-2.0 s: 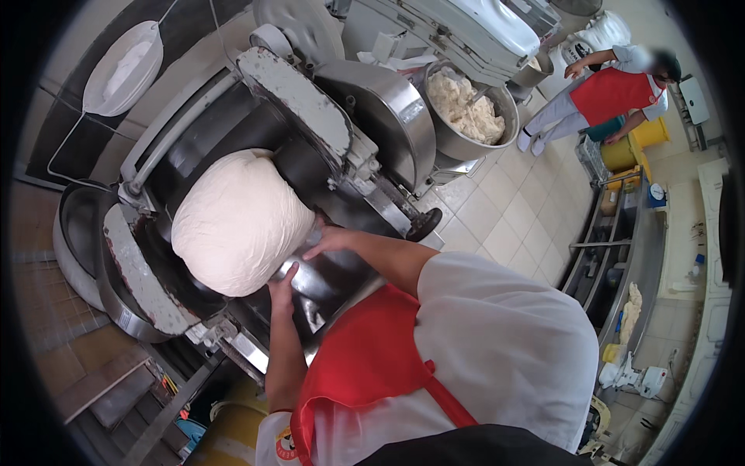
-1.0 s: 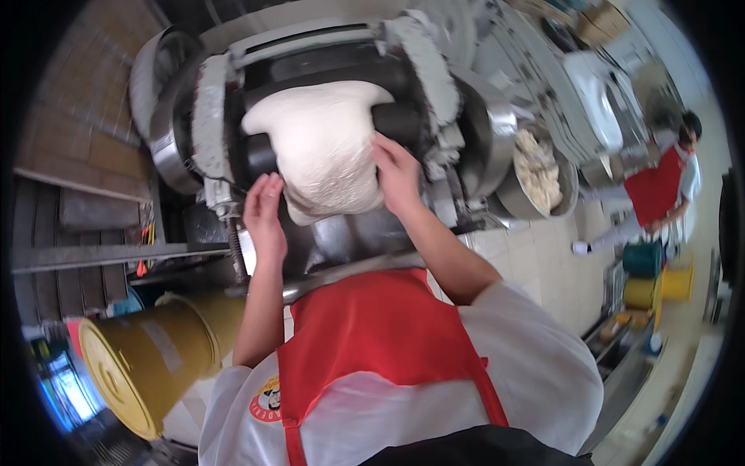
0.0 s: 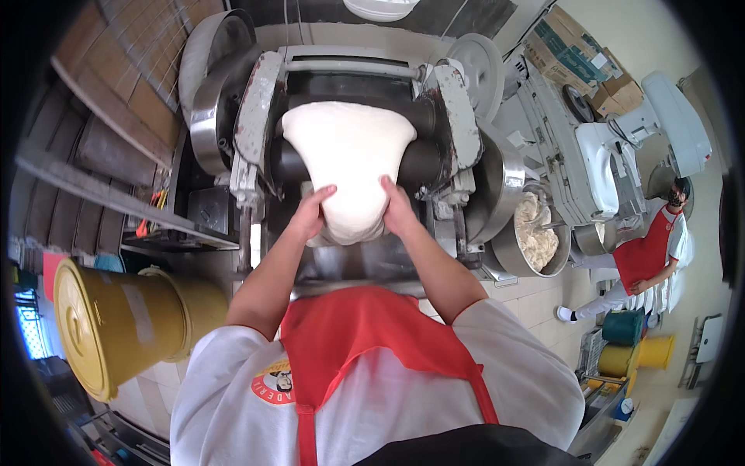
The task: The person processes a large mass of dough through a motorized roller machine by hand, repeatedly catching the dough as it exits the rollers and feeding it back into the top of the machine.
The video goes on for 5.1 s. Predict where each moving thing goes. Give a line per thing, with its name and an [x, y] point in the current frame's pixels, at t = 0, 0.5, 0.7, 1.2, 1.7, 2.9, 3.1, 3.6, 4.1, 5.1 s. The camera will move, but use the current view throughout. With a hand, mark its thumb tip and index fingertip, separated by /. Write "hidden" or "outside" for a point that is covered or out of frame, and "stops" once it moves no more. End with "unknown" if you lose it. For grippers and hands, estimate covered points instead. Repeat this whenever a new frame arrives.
large white dough mass: [350, 165] [356, 157] [362, 160] [359, 159] [346, 169] [318, 175] [330, 183] [354, 174] [369, 162] [362, 168]
left hand: [333, 188]/[339, 183] [315, 198]/[299, 182] [334, 228]/[312, 220] [346, 214]/[338, 188] [302, 168]/[300, 165] [302, 226]/[304, 229] [303, 234]/[305, 236] [311, 173]/[319, 177] [280, 186]/[276, 174] [319, 194]/[317, 183]
right hand: [381, 178]/[371, 178] [416, 180]/[416, 169] [390, 219]/[397, 213] [370, 210]/[376, 189] [403, 169]/[401, 163] [367, 212]/[368, 215] [374, 230]/[373, 233] [388, 176]/[391, 189] [413, 183]/[424, 174] [360, 194]/[362, 189]

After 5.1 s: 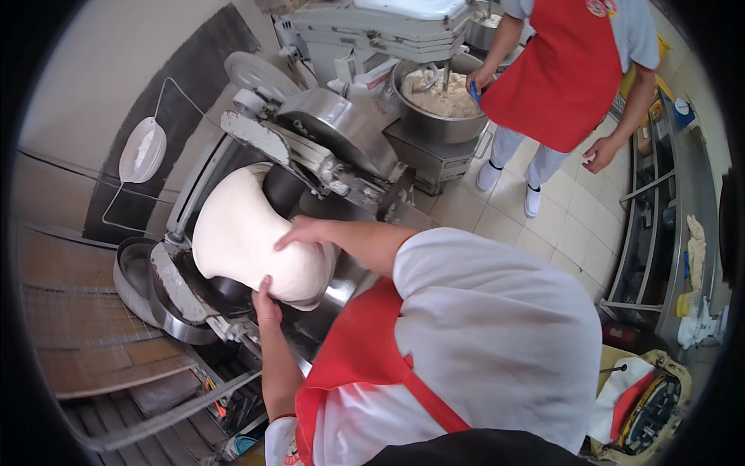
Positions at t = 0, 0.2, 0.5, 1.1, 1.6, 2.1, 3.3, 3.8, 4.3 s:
large white dough mass: [258, 239] [270, 250] [257, 256] [267, 250] [267, 250] [267, 250] [266, 243] [255, 235] [265, 241]
left hand: [268, 278]/[265, 271] [249, 267]/[257, 269] [258, 302]/[246, 299] [334, 301]/[331, 312] [368, 300]/[350, 294] [372, 309]/[353, 298] [296, 276]/[288, 267] [306, 284]/[294, 263] [282, 268]/[270, 267]
right hand: [278, 252]/[286, 242] [270, 233]/[291, 219] [303, 232]/[302, 224] [393, 262]/[385, 249] [657, 250]/[667, 253] [374, 279]/[368, 261] [319, 262]/[310, 247] [299, 258]/[290, 243] [274, 232]/[282, 228]

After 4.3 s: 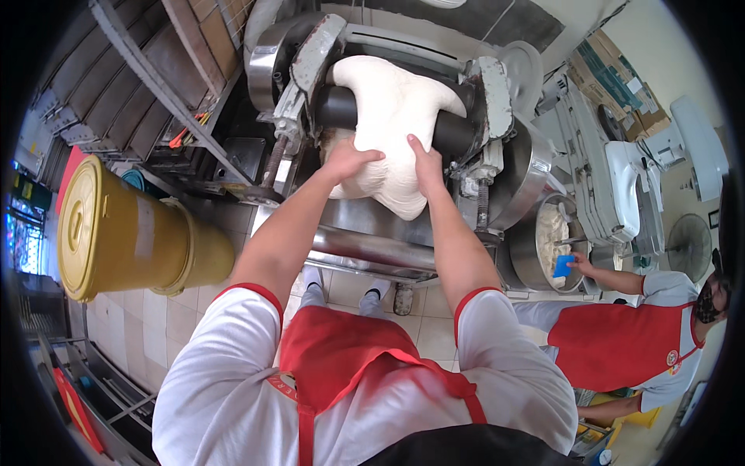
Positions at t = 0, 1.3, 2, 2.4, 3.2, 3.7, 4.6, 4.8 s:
left hand: [384, 158]/[372, 144] [377, 157]/[378, 155] [345, 198]/[327, 189] [372, 178]/[374, 163] [378, 125]/[371, 127] [362, 200]/[346, 193] [368, 178]/[371, 160] [373, 146]/[371, 139]
right hand: [411, 138]/[410, 144] [406, 159]/[405, 155] [396, 203]/[412, 206] [386, 187]/[384, 177] [426, 127]/[432, 127] [395, 206]/[414, 209] [392, 180]/[395, 166] [407, 154]/[406, 151]

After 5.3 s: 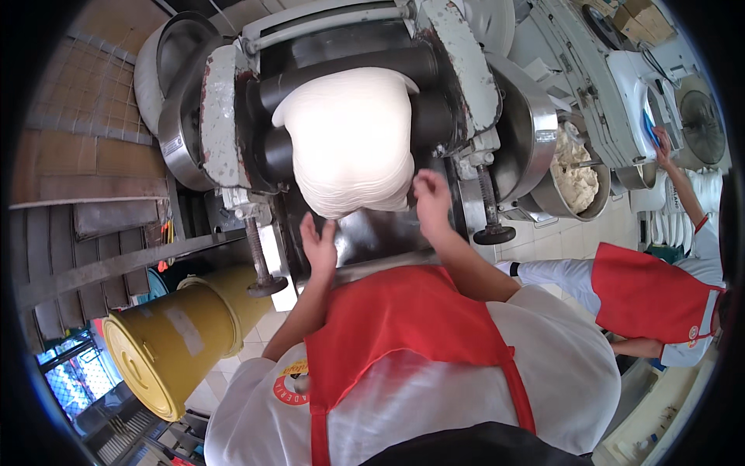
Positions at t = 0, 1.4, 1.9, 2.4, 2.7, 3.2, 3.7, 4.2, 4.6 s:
left hand: [328, 220]/[309, 212] [334, 211]/[307, 199] [367, 194]/[361, 173] [334, 168]/[324, 162] [321, 201]/[295, 192] [354, 202]/[355, 179] [322, 165]/[336, 162] [319, 199]/[291, 180] [338, 224]/[325, 220]
right hand: [411, 181]/[416, 172] [411, 189]/[413, 184] [377, 194]/[378, 165] [377, 156]/[390, 135] [398, 217]/[397, 203] [382, 207]/[373, 196] [382, 153]/[372, 155] [393, 144]/[380, 144] [406, 184]/[406, 175]

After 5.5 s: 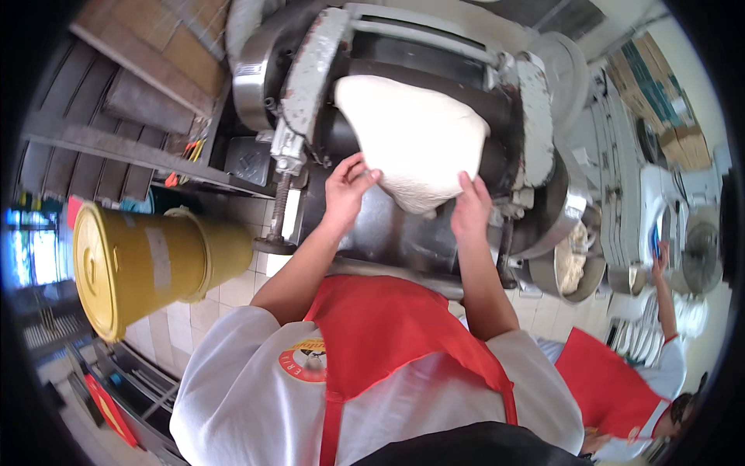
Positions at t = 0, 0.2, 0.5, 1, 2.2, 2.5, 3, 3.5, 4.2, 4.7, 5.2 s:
large white dough mass: [412, 140] [420, 145] [432, 149] [422, 140] [418, 138] [420, 146] [405, 163] [403, 169] [400, 171] [395, 166] [400, 171]
left hand: [376, 172]/[368, 156] [363, 209]/[343, 196] [392, 209]/[363, 168] [405, 166]/[388, 149] [404, 169]/[394, 157] [372, 191]/[350, 167] [362, 149]/[353, 145] [359, 170]/[350, 163] unknown
right hand: [463, 175]/[464, 166] [467, 202]/[468, 195] [419, 208]/[427, 192] [464, 170]/[463, 162] [451, 168]/[453, 174] [463, 204]/[463, 202] [451, 157]/[447, 156] [437, 170]/[435, 171] [436, 162]/[434, 164] [425, 169]/[424, 171] [435, 193]/[424, 199]

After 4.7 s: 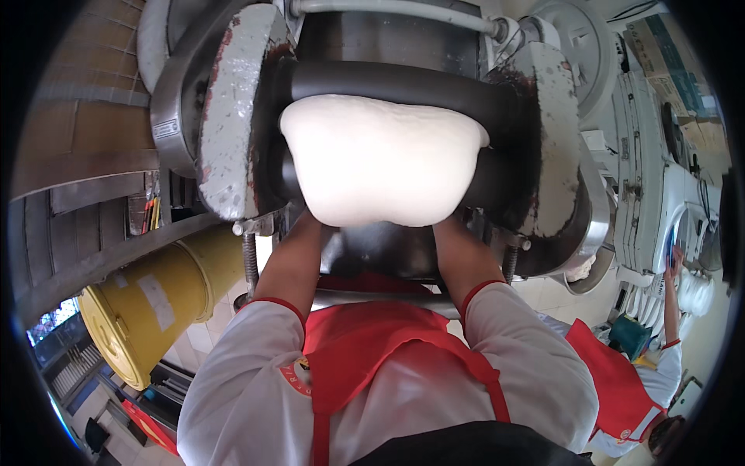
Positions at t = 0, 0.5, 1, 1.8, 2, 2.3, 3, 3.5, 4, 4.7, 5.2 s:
large white dough mass: [382, 160] [385, 179] [394, 180] [389, 145] [384, 154] [389, 160] [388, 141] [389, 157] [389, 186] [394, 150] [392, 157]
right hand: [416, 162]/[416, 161] [427, 203]/[416, 207] [480, 185]/[464, 174] [399, 226]/[410, 194] [404, 217]/[416, 190] [441, 196]/[452, 183] [385, 221]/[388, 193] [397, 216]/[397, 192] [410, 231]/[416, 215] [397, 224]/[428, 204] [419, 213]/[440, 197]

